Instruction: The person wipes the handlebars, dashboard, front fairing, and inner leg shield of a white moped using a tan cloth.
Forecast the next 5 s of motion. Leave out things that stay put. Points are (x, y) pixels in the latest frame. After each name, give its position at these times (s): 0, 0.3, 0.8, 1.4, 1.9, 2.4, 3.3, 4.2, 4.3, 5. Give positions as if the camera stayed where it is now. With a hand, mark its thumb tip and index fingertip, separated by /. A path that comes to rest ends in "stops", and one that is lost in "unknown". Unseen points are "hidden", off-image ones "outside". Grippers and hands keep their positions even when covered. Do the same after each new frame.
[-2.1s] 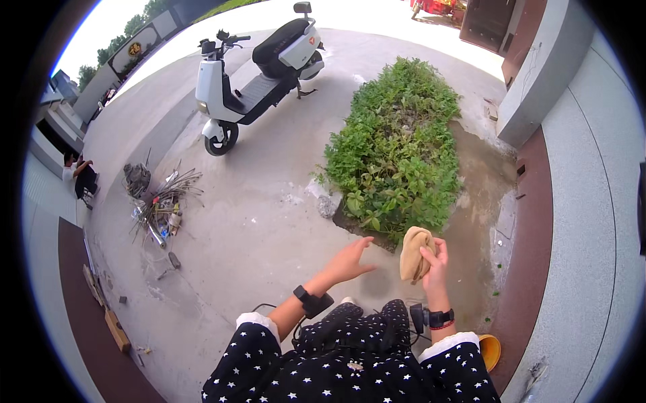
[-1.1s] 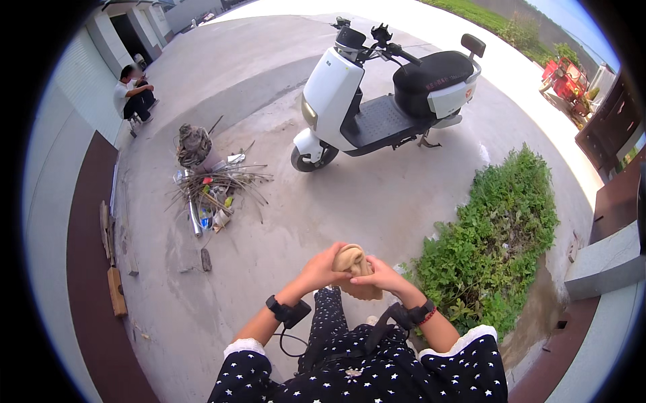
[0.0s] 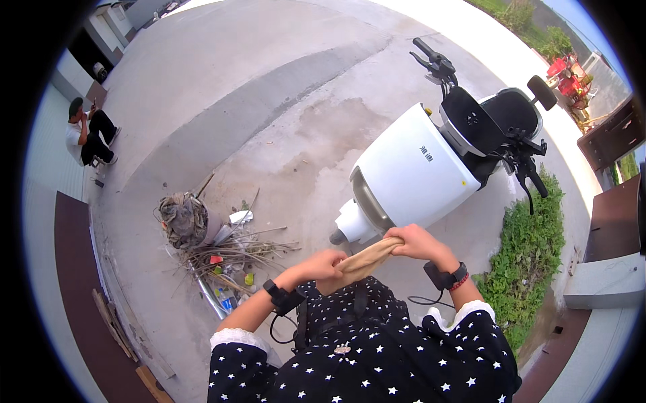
tan cloth: (361, 264) (338, 209) (311, 148) (338, 69) (346, 43) (346, 37) (330, 42) (351, 44) (347, 44) (387, 54)
left hand: (341, 279)/(348, 266) (318, 218)/(319, 206) (289, 146)/(296, 140) (320, 53)/(329, 59) (338, 30)/(344, 28) (352, 32)/(362, 26) (329, 39)/(336, 40) (348, 30)/(355, 43) (352, 31)/(357, 44) (376, 53)/(387, 59)
right hand: (393, 251)/(389, 241) (359, 217)/(355, 207) (333, 152)/(331, 141) (362, 86)/(364, 86) (362, 56)/(369, 62) (363, 31)/(357, 36) (329, 44)/(334, 42) (358, 50)/(357, 56) (356, 45)/(358, 49) (386, 52)/(392, 52)

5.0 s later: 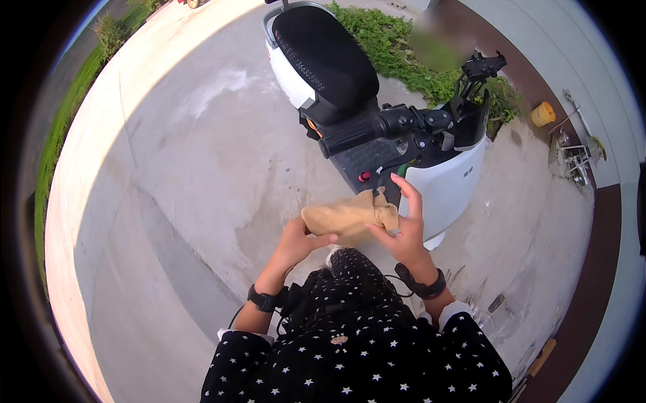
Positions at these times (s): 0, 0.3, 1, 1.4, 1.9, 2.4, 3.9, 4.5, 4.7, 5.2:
tan cloth: (350, 218) (347, 197) (465, 179) (440, 116) (435, 131) (471, 162) (443, 133) (456, 145) (423, 152) (396, 124)
left hand: (335, 235)/(327, 214) (318, 212)/(310, 183) (388, 113)/(388, 95) (387, 152)/(371, 156) (385, 150)/(370, 155) (381, 151)/(374, 150) (390, 142)/(384, 137) (390, 144)/(384, 136) (393, 144)/(386, 139) (397, 150)/(380, 164)
right hand: (372, 222)/(379, 211) (360, 209)/(367, 197) (479, 177)/(499, 170) (433, 125)/(440, 116) (420, 149)/(424, 137) (486, 149)/(489, 151) (434, 142)/(438, 126) (457, 149)/(458, 135) (418, 155)/(423, 144) (392, 130)/(397, 116)

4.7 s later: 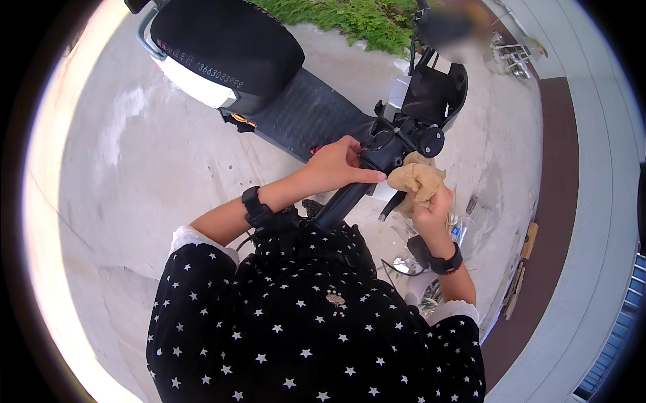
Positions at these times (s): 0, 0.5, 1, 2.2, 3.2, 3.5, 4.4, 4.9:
tan cloth: (416, 181) (384, 164) (409, 113) (349, 168) (408, 170) (407, 108) (430, 65) (434, 98)
left hand: (381, 180)/(356, 152) (385, 182)/(361, 185) (396, 187)/(375, 195) (358, 187)/(362, 154) (387, 200)/(389, 147) (377, 88)/(384, 74) (427, 80)/(432, 74) (415, 125)/(421, 121)
right hand: (412, 185)/(414, 171) (382, 173)/(381, 150) (407, 111)/(404, 104) (345, 204)/(334, 190) (406, 191)/(407, 145) (434, 110)/(425, 85) (440, 82)/(437, 71) (428, 123)/(429, 115)

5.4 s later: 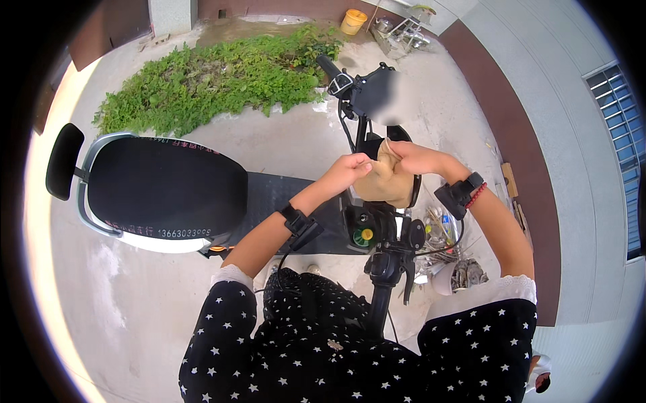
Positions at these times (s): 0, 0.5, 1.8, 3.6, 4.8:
tan cloth: (386, 178) (385, 134) (448, 211) (401, 188) (387, 186)
left hand: (371, 166)/(375, 169) (385, 158)/(386, 152) (444, 228)/(440, 212) (401, 192)/(412, 177) (386, 196)/(388, 181)
right hand: (400, 169)/(384, 157) (389, 153)/(388, 149) (459, 204)/(445, 182) (384, 211)/(390, 187) (377, 205)/(379, 185)

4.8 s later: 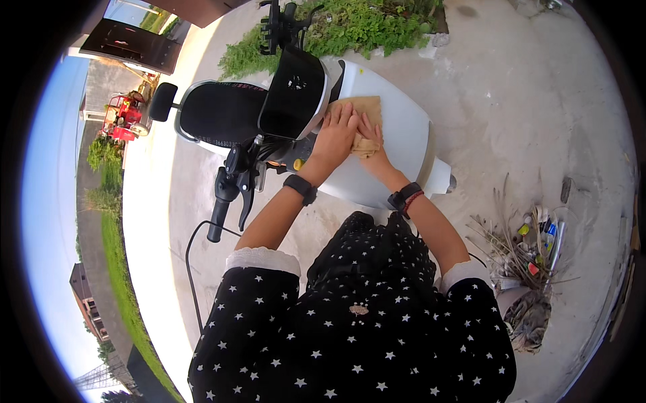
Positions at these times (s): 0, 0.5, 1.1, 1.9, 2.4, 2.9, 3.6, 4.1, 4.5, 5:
tan cloth: (360, 123) (359, 183) (376, 231) (331, 169) (331, 170) (339, 164) (382, 137) (401, 163) (377, 147) (384, 165)
left hand: (349, 133)/(352, 115) (349, 203)/(354, 186) (349, 233)/(363, 223) (335, 189)/(322, 174) (332, 191)/(323, 180) (336, 168)/(311, 163) (396, 152)/(379, 136) (392, 177)/(397, 166) (372, 159)/(374, 149) (383, 173)/(381, 168)
right hand: (350, 144)/(347, 119) (359, 209)/(350, 188) (378, 236)/(377, 231) (345, 182)/(326, 175) (350, 181)/(332, 181) (352, 171)/(334, 169) (395, 155)/(384, 145) (405, 173)/(399, 171) (391, 155)/(378, 154) (391, 173)/(381, 172)

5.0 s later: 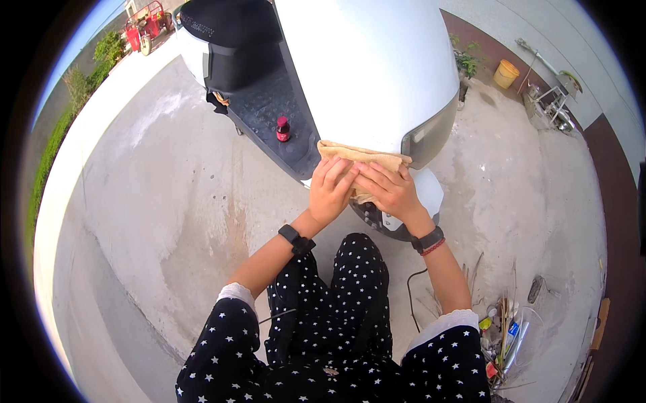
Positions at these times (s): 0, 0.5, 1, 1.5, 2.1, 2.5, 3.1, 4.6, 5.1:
tan cloth: (363, 167) (433, 94) (436, 155) (424, 185) (434, 193) (421, 200) (437, 222) (423, 221) (396, 243)
left hand: (352, 182)/(358, 168) (428, 94)/(445, 76) (434, 170)/(444, 153) (419, 175)/(421, 158) (433, 192)/(435, 179) (412, 210)/(426, 192) (434, 236)/(446, 222) (415, 214)/(429, 205) (393, 241)/(396, 240)
right hand: (367, 185)/(355, 174) (436, 113)/(440, 82) (454, 173)/(447, 153) (433, 176)/(427, 160) (444, 202)/(438, 182) (429, 215)/(426, 194) (453, 238)/(448, 222) (428, 224)/(430, 205) (399, 249)/(399, 240)

